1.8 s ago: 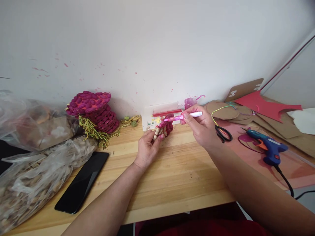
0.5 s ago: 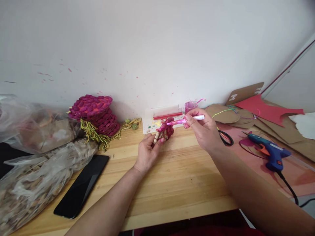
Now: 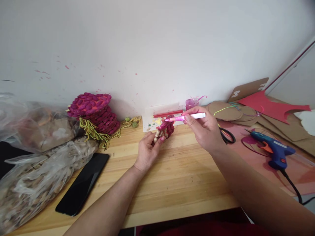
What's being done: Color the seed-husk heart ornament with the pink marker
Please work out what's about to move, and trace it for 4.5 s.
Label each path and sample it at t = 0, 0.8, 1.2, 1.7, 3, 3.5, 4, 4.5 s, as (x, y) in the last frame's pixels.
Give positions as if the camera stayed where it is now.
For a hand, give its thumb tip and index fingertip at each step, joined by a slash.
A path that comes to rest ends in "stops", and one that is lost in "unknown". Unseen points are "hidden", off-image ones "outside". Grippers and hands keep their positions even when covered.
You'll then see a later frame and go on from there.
magenta seed-husk heart ornament: (165, 130) (165, 130) (165, 130) (165, 130) (169, 136) (166, 133) stops
pink and white marker: (185, 118) (185, 119) (185, 118) (186, 118) (177, 123) (203, 92) (192, 100) (192, 98)
left hand: (163, 138)/(158, 145) (162, 137)/(159, 145) (162, 137)/(159, 144) (163, 137)/(160, 145) (167, 138)/(166, 141) (165, 134)/(160, 141) stops
right hand: (184, 116)/(185, 117) (184, 116)/(185, 117) (183, 116)/(185, 117) (184, 116)/(185, 117) (179, 121)/(178, 121) (200, 91)/(202, 91) (192, 101)/(191, 100) (190, 99)/(190, 100)

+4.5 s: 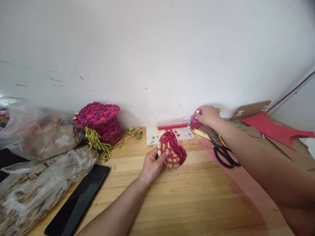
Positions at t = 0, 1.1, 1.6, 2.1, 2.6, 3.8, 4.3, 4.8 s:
magenta seed-husk heart ornament: (171, 149) (175, 153) stops
pink and white marker: (197, 114) (192, 132) (184, 144) (185, 142) (185, 144) (182, 145) (185, 143) (182, 144)
right hand: (195, 114)/(195, 115) (189, 129)/(193, 130) (184, 144)/(184, 143) (185, 142)/(186, 142) (185, 144)/(185, 144) (183, 146)/(183, 146) stops

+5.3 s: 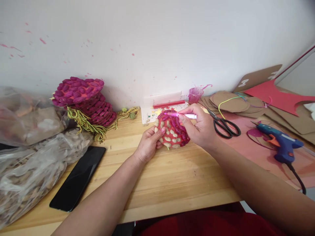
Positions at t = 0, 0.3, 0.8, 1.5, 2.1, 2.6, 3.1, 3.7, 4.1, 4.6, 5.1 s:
pink and white marker: (180, 115) (181, 115) (180, 115) (180, 114) (175, 121) (176, 118) (178, 117) (179, 116) (178, 117) (176, 119) (179, 116)
right hand: (180, 116)/(180, 116) (180, 116)/(180, 116) (180, 115)/(180, 115) (179, 116)/(179, 117) (176, 121)/(176, 122) (178, 119)/(177, 120) (179, 117)/(178, 118) (179, 117)/(179, 117) (179, 117)/(179, 117) (178, 119)/(177, 119) (179, 117)/(179, 117)

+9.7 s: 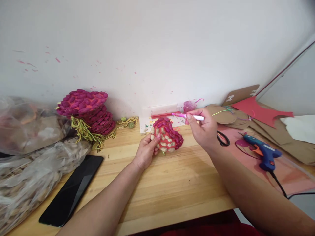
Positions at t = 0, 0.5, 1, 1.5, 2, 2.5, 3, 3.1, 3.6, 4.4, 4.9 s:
pink and white marker: (188, 116) (194, 99) (192, 102) (190, 102) (196, 95) (180, 120) (180, 126) (179, 127) (177, 128) (179, 129) (177, 131)
left hand: (162, 135)/(156, 142) (164, 135)/(157, 142) (165, 136)/(158, 142) (166, 138)/(160, 144) (165, 136)/(160, 142) (165, 136)/(159, 145) (164, 136)/(159, 147) (166, 138)/(161, 146) (166, 139)/(162, 144) (163, 140)/(161, 142) (162, 138)/(159, 141)
right hand: (188, 114)/(190, 114) (193, 103)/(194, 101) (190, 105)/(191, 104) (186, 105)/(190, 105) (193, 92)/(196, 95) (182, 112)/(183, 116) (177, 125)/(179, 125) (177, 126)/(178, 126) (176, 128)/(176, 128) (178, 130)/(178, 130) (176, 131)/(176, 133)

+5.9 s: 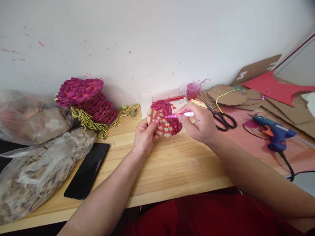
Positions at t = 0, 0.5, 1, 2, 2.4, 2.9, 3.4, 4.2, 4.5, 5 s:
pink and white marker: (180, 115) (179, 115) (177, 116) (184, 108) (186, 107) (184, 109) (184, 112) (185, 111) (183, 111) (185, 107)
left hand: (162, 120)/(158, 123) (162, 120)/(158, 124) (162, 120)/(160, 123) (163, 120)/(160, 123) (164, 122)/(160, 124) (165, 123)/(161, 126) (164, 124)/(162, 127) (167, 124)/(163, 129) (167, 125)/(163, 128) (166, 123)/(164, 125)
right hand: (178, 115)/(177, 117) (178, 116)/(177, 117) (177, 117)/(176, 118) (184, 107)/(185, 109) (186, 105)/(186, 106) (185, 107)/(186, 108) (183, 109)/(185, 111) (184, 108)/(185, 110) (182, 109)/(184, 111) (185, 105)/(186, 107)

